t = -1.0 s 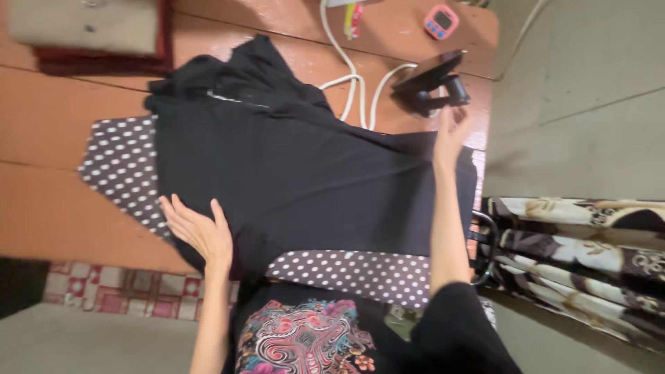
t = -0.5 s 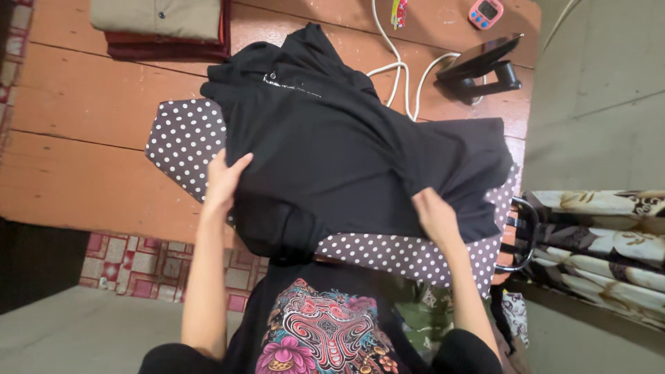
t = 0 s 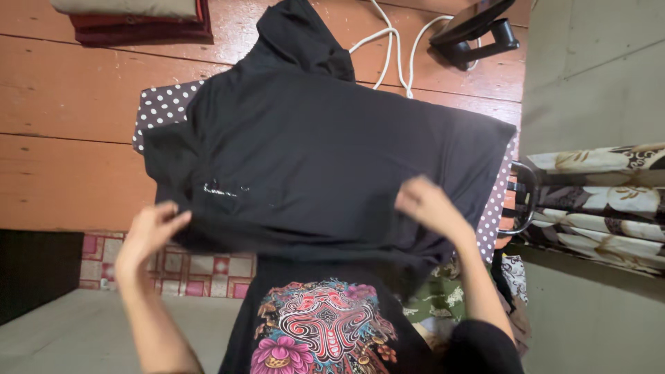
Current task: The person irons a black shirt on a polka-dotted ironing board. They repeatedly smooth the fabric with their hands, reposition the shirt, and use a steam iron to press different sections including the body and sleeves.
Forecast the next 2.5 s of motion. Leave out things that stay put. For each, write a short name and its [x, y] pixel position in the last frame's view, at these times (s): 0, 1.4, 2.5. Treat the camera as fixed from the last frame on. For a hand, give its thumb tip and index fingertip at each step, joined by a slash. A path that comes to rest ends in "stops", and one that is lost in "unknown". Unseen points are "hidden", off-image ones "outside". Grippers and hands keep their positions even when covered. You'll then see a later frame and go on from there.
black shirt: [327, 166] [358, 35] [355, 91]
left hand: [190, 219]/[175, 221] outside [321, 82]/[318, 72]
right hand: [401, 207]/[407, 197] [555, 59]/[574, 37] [422, 206]/[432, 190]

